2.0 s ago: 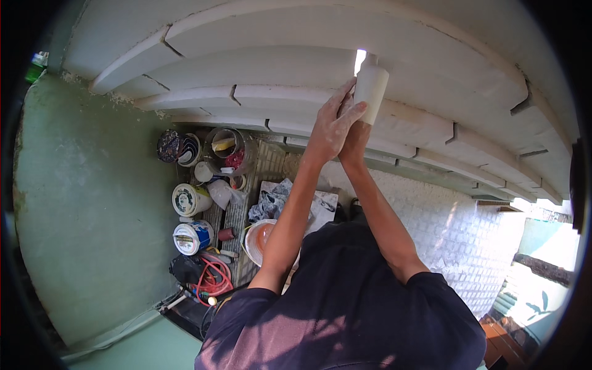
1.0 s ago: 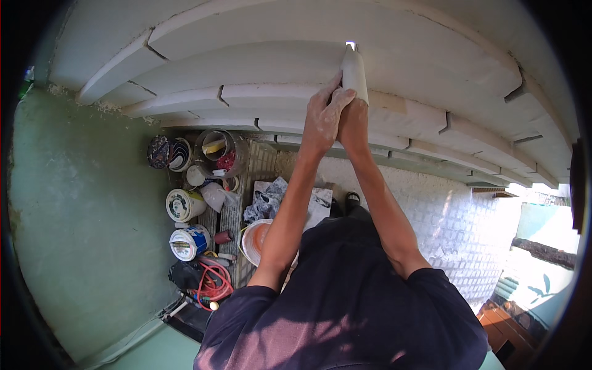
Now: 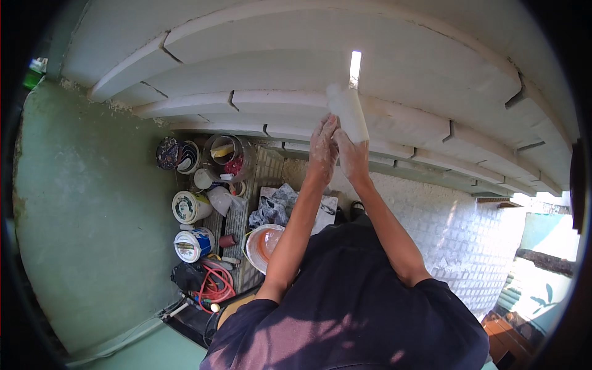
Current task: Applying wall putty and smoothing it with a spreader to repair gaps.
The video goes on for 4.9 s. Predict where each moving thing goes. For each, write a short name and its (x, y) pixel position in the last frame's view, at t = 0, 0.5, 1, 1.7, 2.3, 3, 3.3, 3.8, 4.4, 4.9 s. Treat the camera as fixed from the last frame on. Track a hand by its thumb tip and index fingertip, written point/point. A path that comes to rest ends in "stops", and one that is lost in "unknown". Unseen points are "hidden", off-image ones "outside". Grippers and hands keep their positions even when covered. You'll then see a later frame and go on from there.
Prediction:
folded white sandpaper sheet: (349, 113) (338, 133) (361, 88) (356, 83) (360, 76) (353, 78) (353, 75) (353, 83) (357, 70) (355, 85)
left hand: (330, 119)/(337, 114) (328, 129)/(330, 127) (348, 95)/(368, 101) (347, 95)/(361, 94) (345, 84)/(362, 82) (344, 94)/(358, 90) (344, 90)/(357, 90) (341, 101)/(354, 101) (360, 95)/(356, 87) (357, 102)/(357, 113)
right hand: (335, 133)/(334, 125) (361, 160)/(354, 156) (363, 99)/(366, 97) (358, 95)/(360, 87) (357, 80)/(364, 75) (347, 86)/(356, 81) (347, 82)/(357, 77) (344, 108)/(362, 83) (357, 102)/(359, 90) (355, 112)/(357, 109)

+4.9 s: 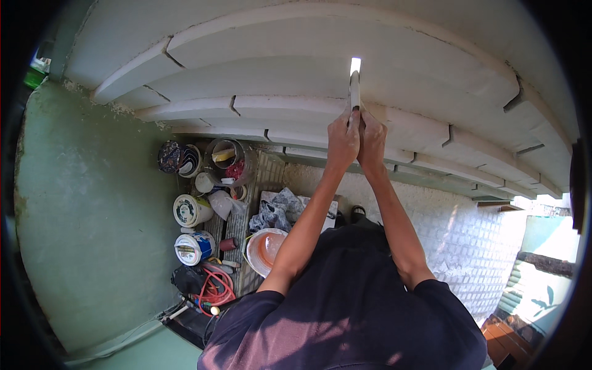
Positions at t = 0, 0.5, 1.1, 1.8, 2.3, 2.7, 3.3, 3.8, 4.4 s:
left hand: (356, 108)/(356, 118) (354, 103)/(355, 107) (353, 114)/(355, 120) (352, 115)/(355, 117) (357, 111)/(359, 111) (356, 110)/(358, 108) (350, 114)/(352, 112) (353, 114)/(357, 104) (348, 119)/(351, 110)
right hand: (355, 117)/(357, 115) (353, 109)/(358, 88) (354, 124)/(357, 106) (361, 122)/(359, 106) (366, 116)/(363, 106) (361, 113)/(360, 114) (361, 121)/(359, 106) stops

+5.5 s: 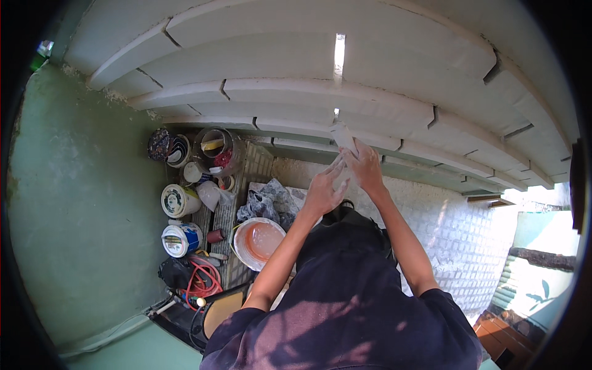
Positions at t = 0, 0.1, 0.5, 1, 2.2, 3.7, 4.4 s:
folded white sandpaper sheet: (344, 140) (352, 135) (402, 105) (356, 97) (389, 105) (367, 119) (392, 133)
left hand: (345, 180)/(345, 158) (344, 186)/(344, 167) (316, 212)/(313, 204) (319, 208)/(319, 201) (322, 203)/(322, 201) (297, 211)/(299, 206) (305, 215)/(305, 207)
right hand: (344, 149)/(347, 142) (355, 144)/(355, 133) (407, 118)/(402, 102) (363, 110)/(352, 95) (395, 121)/(388, 104) (372, 134)/(377, 119) (384, 148)/(390, 139)

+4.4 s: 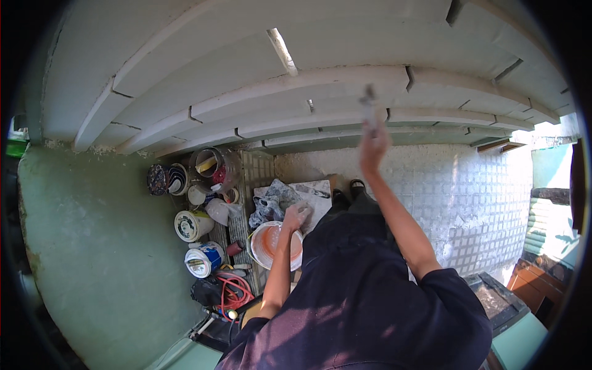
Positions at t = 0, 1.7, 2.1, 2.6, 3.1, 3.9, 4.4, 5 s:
folded white sandpaper sheet: (370, 107) (367, 104) (319, 107) (395, 103) (340, 116) (408, 98) (392, 133) (457, 130)
left hand: (309, 211)/(308, 202) (304, 212)/(304, 208) (299, 216)/(298, 211) (290, 241)/(291, 239) (289, 223)/(290, 219) (291, 213)/(293, 211) (305, 206)/(307, 203) (314, 217)/(316, 217)
right hand: (366, 126)/(370, 115) (366, 123)/(369, 108) (332, 120)/(330, 108) (387, 107)/(398, 105) (339, 121)/(343, 113) (395, 104)/(401, 98) (387, 144)/(385, 125) (448, 133)/(450, 125)

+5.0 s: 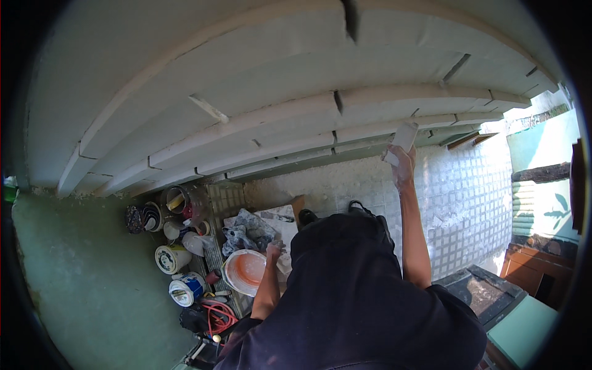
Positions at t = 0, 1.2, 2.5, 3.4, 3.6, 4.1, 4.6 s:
folded white sandpaper sheet: (401, 142) (424, 105) (460, 97) (450, 97) (404, 99) (415, 96) (419, 98)
left hand: (280, 242)/(283, 241) (311, 250)/(311, 248) (319, 241)/(321, 239) (314, 240)/(314, 239) (312, 240)/(313, 238) (317, 242)/(316, 244) (307, 230)/(308, 229)
right hand: (391, 147)/(393, 137) (420, 114)/(427, 96) (458, 106)/(460, 92) (443, 107)/(445, 89) (410, 111)/(411, 90) (412, 109)/(414, 91) (417, 109)/(416, 90)

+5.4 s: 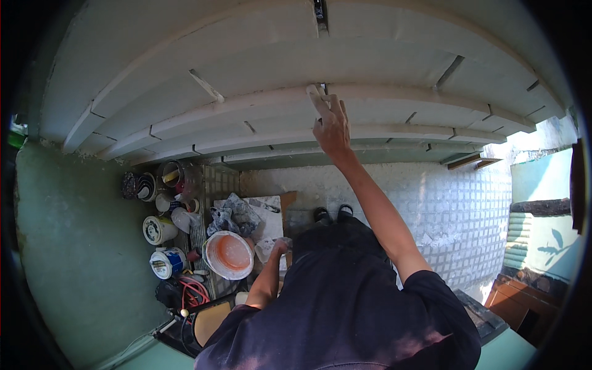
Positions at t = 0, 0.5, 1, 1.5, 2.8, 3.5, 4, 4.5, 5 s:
folded white sandpaper sheet: (319, 102) (320, 100) (327, 100) (358, 100) (432, 106) (487, 118) (491, 116) (410, 106) (415, 105)
left hand: (290, 244)/(290, 242) (286, 247)/(286, 246) (286, 239)/(285, 239) (283, 243)/(282, 242) (301, 227)/(303, 227) (342, 233)/(339, 231) (341, 233)/(339, 232) (338, 239)/(336, 241) (334, 229)/(334, 228)
right hand: (330, 118)/(320, 94) (330, 116)/(318, 98) (335, 119)/(319, 109) (349, 117)/(338, 106) (418, 120)/(416, 111) (492, 128)/(492, 118) (491, 118)/(494, 109) (415, 114)/(418, 92) (416, 111)/(423, 93)

